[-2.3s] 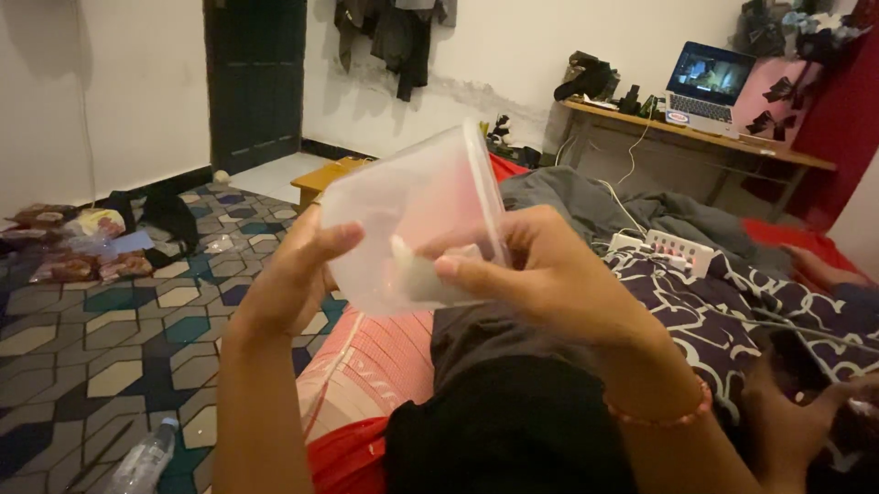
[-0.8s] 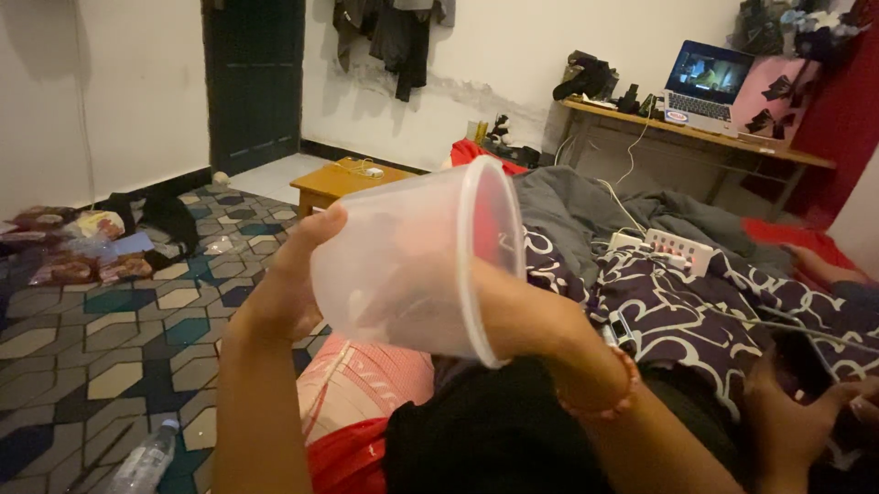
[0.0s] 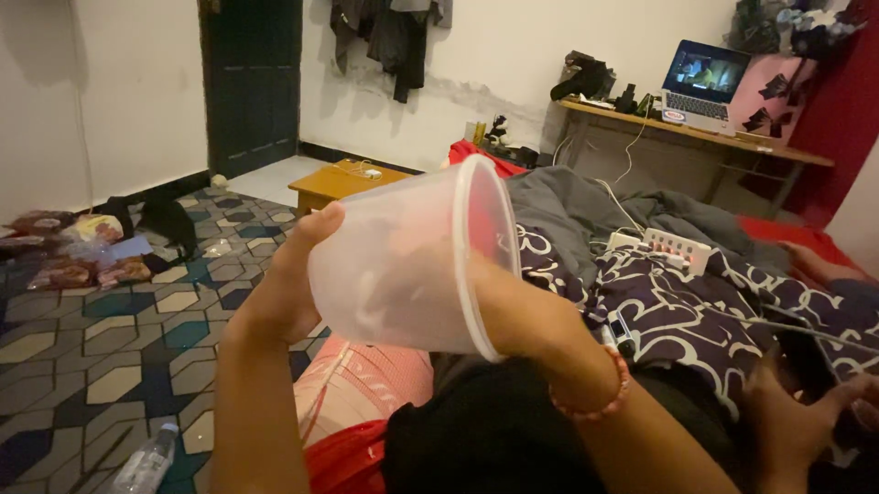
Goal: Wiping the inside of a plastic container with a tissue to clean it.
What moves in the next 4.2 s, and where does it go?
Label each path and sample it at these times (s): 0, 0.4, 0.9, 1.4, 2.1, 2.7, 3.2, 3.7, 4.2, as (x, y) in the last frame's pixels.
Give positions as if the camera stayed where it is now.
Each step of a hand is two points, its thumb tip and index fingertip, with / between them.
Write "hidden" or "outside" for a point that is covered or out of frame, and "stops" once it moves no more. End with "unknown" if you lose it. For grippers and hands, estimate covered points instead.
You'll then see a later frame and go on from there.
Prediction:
translucent plastic container: (415, 261) (419, 267) (417, 268) (384, 225) (393, 230) (386, 287) (415, 293) stops
white tissue: (389, 298) (407, 277) (367, 314) (424, 290) (406, 287) (430, 320) (450, 304) (449, 315) (450, 318)
left hand: (331, 209)/(385, 220) (320, 207)/(380, 216) (332, 209)/(389, 224) (286, 188)/(354, 186) (290, 183)/(353, 171) (357, 245)/(366, 218) (411, 319)/(383, 232) (398, 329)/(380, 229) (397, 330)/(392, 223)
right hand: (860, 395)/(811, 354) (863, 389)/(805, 345) (618, 317)/(563, 298) (475, 271)/(443, 288) (381, 320)/(383, 288) (392, 298)/(413, 310) (454, 243)/(467, 294) (450, 251)/(462, 300) (450, 253)/(464, 304)

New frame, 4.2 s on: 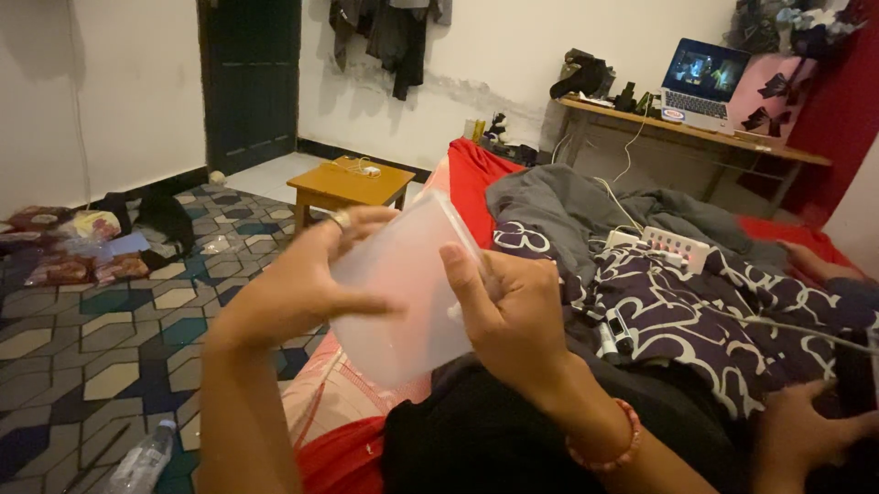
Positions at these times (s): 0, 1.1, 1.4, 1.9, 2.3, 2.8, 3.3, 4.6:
translucent plastic container: (409, 290) (410, 278) (413, 281) (417, 283) (414, 279) (424, 273) stops
white tissue: (450, 316) (455, 299) (455, 303) (456, 300) (461, 303) (462, 295) (464, 293) (454, 301)
left hand: (397, 328)/(392, 221) (312, 178)/(320, 175) (393, 240)/(391, 191) (427, 317)/(395, 215) (421, 290)/(400, 202) (367, 204)/(376, 202) (322, 182)/(323, 227) (435, 340)/(405, 197)
right hand: (451, 251)/(464, 301) (462, 240)/(478, 290) (458, 239)/(478, 290) (454, 241)/(475, 292) (464, 241)/(492, 289) (471, 234)/(505, 285) (471, 231)/(497, 279) (451, 245)/(482, 289)

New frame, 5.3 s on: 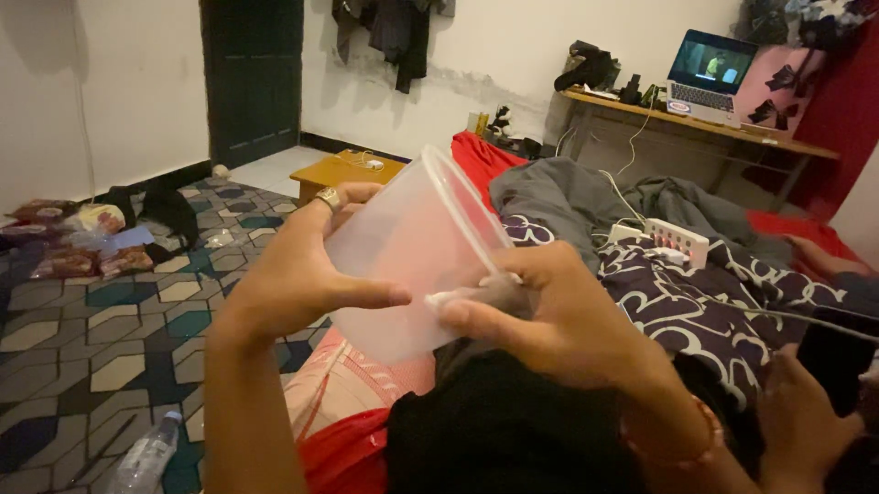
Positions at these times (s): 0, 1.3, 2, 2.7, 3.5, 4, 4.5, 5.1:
translucent plastic container: (416, 258) (454, 235) (454, 235) (456, 232) (450, 230) (454, 212) (440, 210) (425, 221)
white tissue: (468, 298) (485, 265) (485, 262) (485, 261) (480, 261) (485, 245) (475, 259) (439, 287)
left hand: (404, 297)/(386, 196) (257, 161)/(263, 230) (331, 180)/(300, 135) (279, 173)/(274, 136) (223, 184)/(256, 168) (385, 206)/(375, 175) (415, 246)/(405, 189) (355, 221)/(379, 186)
right hand: (457, 312)/(456, 309) (482, 240)/(474, 248) (482, 237)/(472, 250) (483, 236)/(475, 249) (480, 234)/(471, 245) (482, 225)/(471, 226) (468, 243)/(458, 243) (457, 328)/(415, 280)

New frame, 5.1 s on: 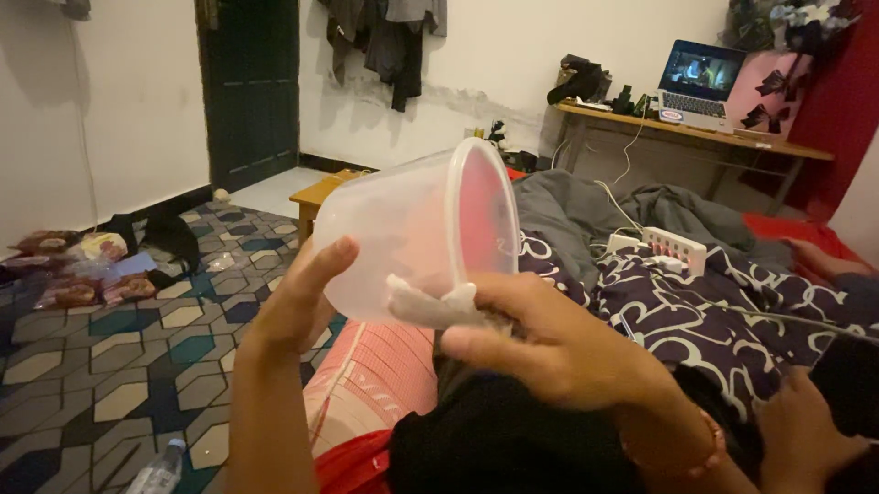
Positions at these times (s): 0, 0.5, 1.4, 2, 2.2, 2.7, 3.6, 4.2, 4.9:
translucent plastic container: (416, 237) (433, 276) (441, 287) (443, 293) (446, 299) (437, 280) (417, 255) (429, 266) (432, 274)
white tissue: (429, 303) (418, 337) (383, 326) (398, 324) (387, 336) (416, 264) (392, 308) (378, 310) (384, 324)
left hand: (346, 241)/(371, 205) (352, 259)/(390, 226) (371, 271)/(400, 217) (392, 272)/(407, 228) (393, 277)/(406, 241) (374, 271)/(402, 217) (331, 258)/(362, 199) (346, 254)/(364, 212) (351, 261)/(390, 217)
right hand: (446, 343)/(406, 298) (443, 339)/(403, 321) (395, 321)/(379, 304) (429, 348)/(413, 308) (422, 346)/(404, 303) (451, 231)/(419, 225) (413, 340)/(384, 302) (411, 347)/(382, 310) (414, 342)/(392, 325)

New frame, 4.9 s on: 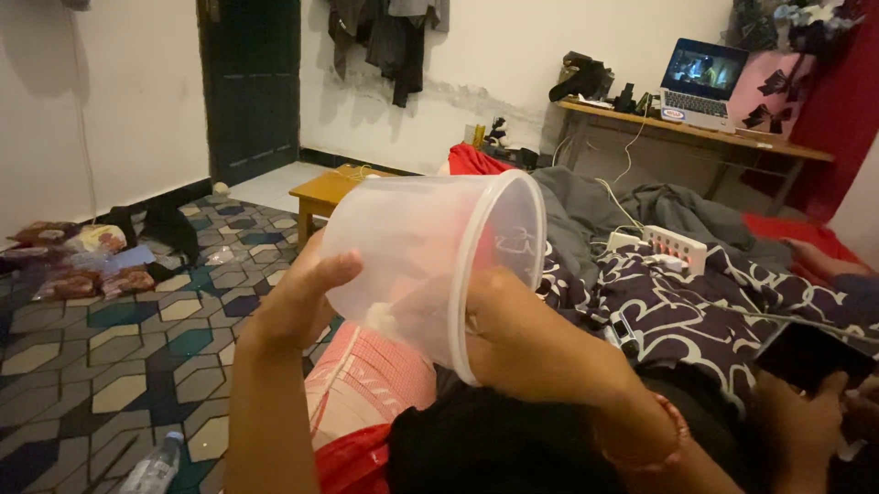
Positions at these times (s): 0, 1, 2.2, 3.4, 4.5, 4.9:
left hand: (353, 256)/(392, 212) (345, 242)/(379, 218) (354, 249)/(384, 226) stops
right hand: (416, 338)/(394, 321) (424, 345)/(399, 315) (508, 363)/(471, 330) (635, 304)/(599, 269) (641, 310)/(588, 281) (855, 372)/(803, 334)

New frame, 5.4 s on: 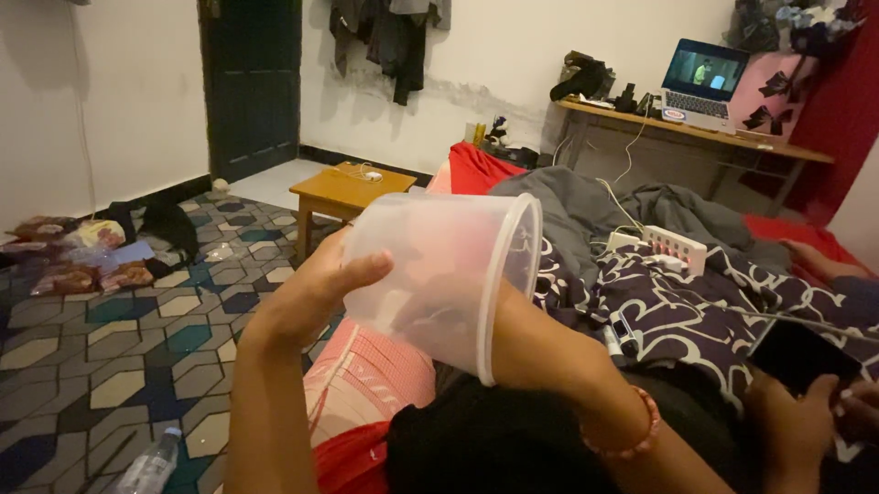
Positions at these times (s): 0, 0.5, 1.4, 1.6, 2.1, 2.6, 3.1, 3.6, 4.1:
translucent plastic container: (442, 281) (452, 302) (446, 294) (449, 294) (452, 299) (443, 300) (432, 277) stops
white tissue: (382, 307) (390, 317) (388, 315) (399, 275) (398, 302) (382, 306) (385, 312) stops
left hand: (389, 251)/(405, 223) (390, 264)/(411, 244) (367, 254)/(398, 231) (372, 257)/(403, 232) (377, 261)/(409, 230) (378, 261)/(406, 235) (346, 247)/(387, 223) stops
right hand: (845, 376)/(804, 353) (850, 383)/(791, 347) (842, 381)/(781, 350) (837, 383)/(768, 354) (836, 382)/(769, 352) (842, 379)/(811, 354) (814, 388)/(823, 373) (843, 383)/(821, 370) (521, 311)/(487, 287)

